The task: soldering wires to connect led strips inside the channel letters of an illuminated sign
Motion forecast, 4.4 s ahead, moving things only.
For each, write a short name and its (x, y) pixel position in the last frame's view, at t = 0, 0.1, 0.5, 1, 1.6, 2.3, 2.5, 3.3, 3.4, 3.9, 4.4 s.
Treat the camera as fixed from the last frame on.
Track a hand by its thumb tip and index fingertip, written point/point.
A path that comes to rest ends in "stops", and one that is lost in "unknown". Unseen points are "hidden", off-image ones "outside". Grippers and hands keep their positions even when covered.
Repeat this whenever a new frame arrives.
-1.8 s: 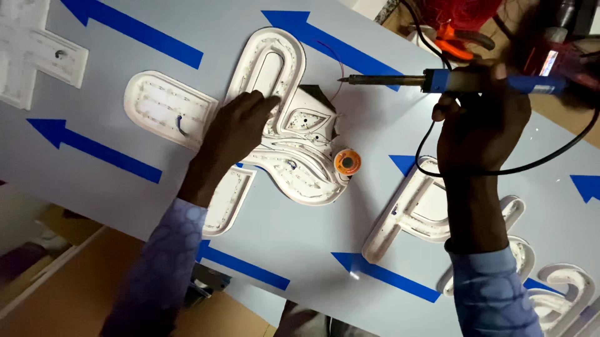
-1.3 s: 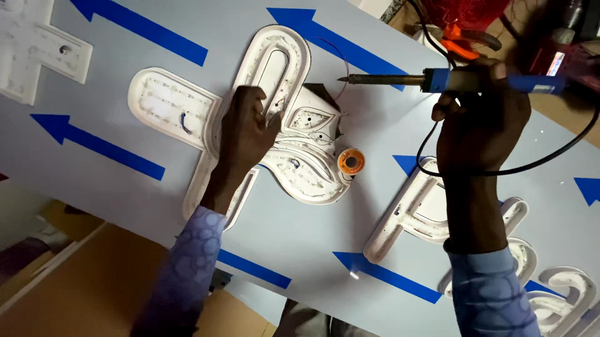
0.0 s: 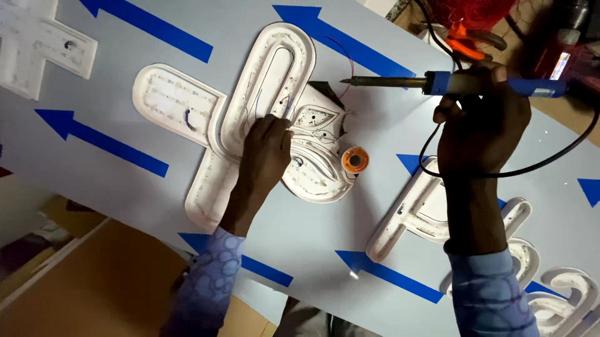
blue-handled soldering iron: (456, 84) (457, 84) (459, 83) (459, 80) (457, 80) (459, 81) (460, 82) (453, 100) (446, 102) (442, 101) (437, 102)
left hand: (288, 132)/(287, 132) (284, 132)/(287, 127) (269, 129)/(277, 123) (266, 116)/(275, 110) (269, 116)/(277, 109) (269, 118)/(277, 111) (270, 117)/(278, 113) (290, 123)/(282, 130) (287, 127)/(282, 132) (277, 136)/(286, 127) (274, 114)/(275, 108)
right hand: (499, 70)/(478, 73) (502, 70)/(475, 70) (500, 69)/(484, 70) (502, 67)/(480, 65) (502, 65)/(476, 62) (509, 68)/(478, 71) (508, 70)/(480, 73) (500, 84)/(474, 84) (491, 89)/(469, 90) (486, 86)/(463, 87) (480, 88)/(458, 88)

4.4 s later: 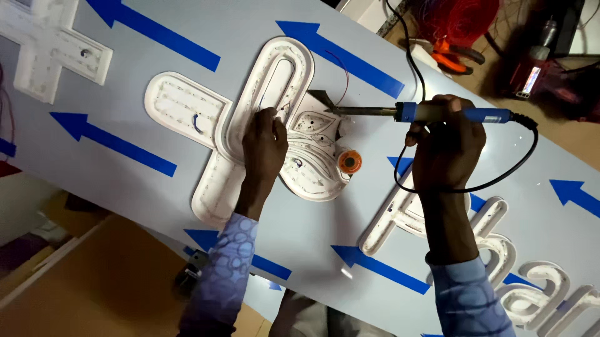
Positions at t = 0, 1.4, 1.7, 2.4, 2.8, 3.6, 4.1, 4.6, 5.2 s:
blue-handled soldering iron: (420, 112) (376, 110) (375, 109) (380, 116) (381, 118) (386, 116) (437, 103) (447, 48) (402, 6)
left hand: (276, 119)/(277, 114) (282, 114)/(278, 104) (282, 110)/(278, 111) (277, 124)/(283, 116) (286, 105)/(280, 106) (277, 123)/(280, 117) (278, 112)/(282, 109) stops
right hand: (455, 101)/(437, 100) (361, 131)/(353, 125) (359, 132)/(352, 128) (366, 138)/(357, 135) (367, 140)/(360, 139) (371, 137)/(364, 135) (426, 120)/(424, 106) (432, 78)/(433, 61) (416, 47)/(387, 13)

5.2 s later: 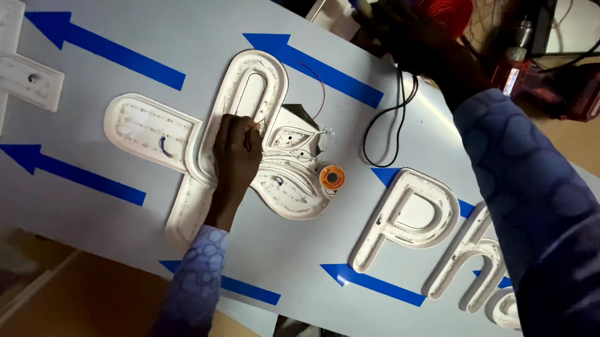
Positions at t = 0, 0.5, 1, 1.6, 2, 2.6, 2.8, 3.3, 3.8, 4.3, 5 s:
blue-handled soldering iron: (375, 13) (375, 16) (384, 23) stops
left hand: (250, 126)/(253, 130) (253, 128)/(254, 132) (254, 122)/(247, 116) (246, 140)/(251, 132) (249, 136)/(249, 127) (256, 138)/(254, 131) (253, 139)/(257, 138) (252, 136)/(258, 135) (254, 132)/(246, 132) (259, 132)/(251, 129) (262, 130)/(253, 132)
right hand: (393, 53)/(360, 20) (380, 49)/(369, 13) (257, 140)/(264, 136) (259, 136)/(256, 120) (261, 133)/(261, 125) (263, 122)/(261, 121) (262, 141)/(256, 126) (263, 137)/(259, 127) (262, 123)/(268, 114) (273, 124)/(274, 104) (277, 119)/(272, 108)

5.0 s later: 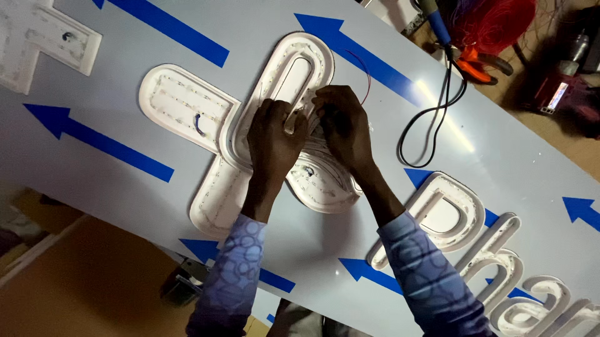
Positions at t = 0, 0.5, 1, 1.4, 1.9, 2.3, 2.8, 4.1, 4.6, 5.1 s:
thin red wire piece: (367, 74) (367, 74) (367, 74) (367, 74) (378, 76) (361, 117) (334, 141) (346, 151) (357, 134) (336, 152)
left hand: (300, 117)/(291, 118) (292, 117)/(290, 114) (294, 114)/(293, 119) (293, 121)/(298, 119) (293, 117)/(293, 111) (340, 145)/(339, 131) (328, 143)/(336, 139) (346, 155)/(349, 155) (335, 146)/(338, 142) (335, 158)/(334, 159)
right hand: (319, 108)/(315, 96) (311, 129)/(297, 112) (337, 143)/(340, 137) (379, 107)/(378, 92) (369, 107)/(371, 107) (367, 110)/(364, 111) (341, 141)/(339, 136) (352, 158)/(357, 148) (389, 128)/(386, 129) (339, 159)/(340, 145)

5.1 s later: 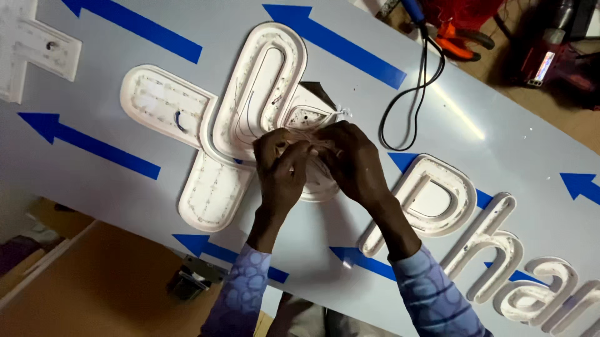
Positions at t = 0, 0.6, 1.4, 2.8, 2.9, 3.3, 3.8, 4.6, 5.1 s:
left hand: (310, 146)/(309, 147) (300, 149)/(303, 149) (305, 142)/(307, 142) (300, 144)/(303, 141) (301, 142)/(301, 140) (298, 146)/(302, 140) (294, 143)/(299, 140) (296, 140)/(299, 138) (295, 146)/(297, 142)
right hand: (314, 147)/(315, 133) (330, 174)/(331, 147) (342, 149)/(337, 139) (340, 171)/(313, 140) (341, 168)/(313, 136) (335, 164)/(312, 138) (331, 137)/(316, 118) (319, 149)/(306, 116) (330, 167)/(319, 139)

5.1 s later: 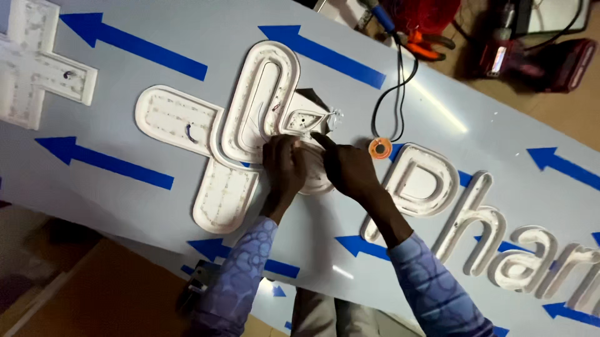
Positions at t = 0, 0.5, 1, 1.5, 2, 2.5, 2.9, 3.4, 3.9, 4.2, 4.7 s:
left hand: (296, 144)/(298, 140) (291, 143)/(293, 139) (290, 142)/(293, 139) (300, 117)/(297, 110) (293, 123)/(296, 109) (310, 122)/(302, 106) (309, 118)/(305, 101) (276, 103)/(285, 103) (285, 145)/(289, 141) (282, 148)/(286, 139) (287, 147)/(290, 138)
right hand: (328, 160)/(316, 137) (309, 147)/(296, 127) (316, 136)/(306, 113) (336, 145)/(328, 121) (331, 148)/(331, 128) (331, 151)/(334, 136) (327, 144)/(338, 135) (328, 133)/(335, 127) (312, 143)/(313, 120) (312, 146)/(309, 117) (308, 160)/(301, 142)

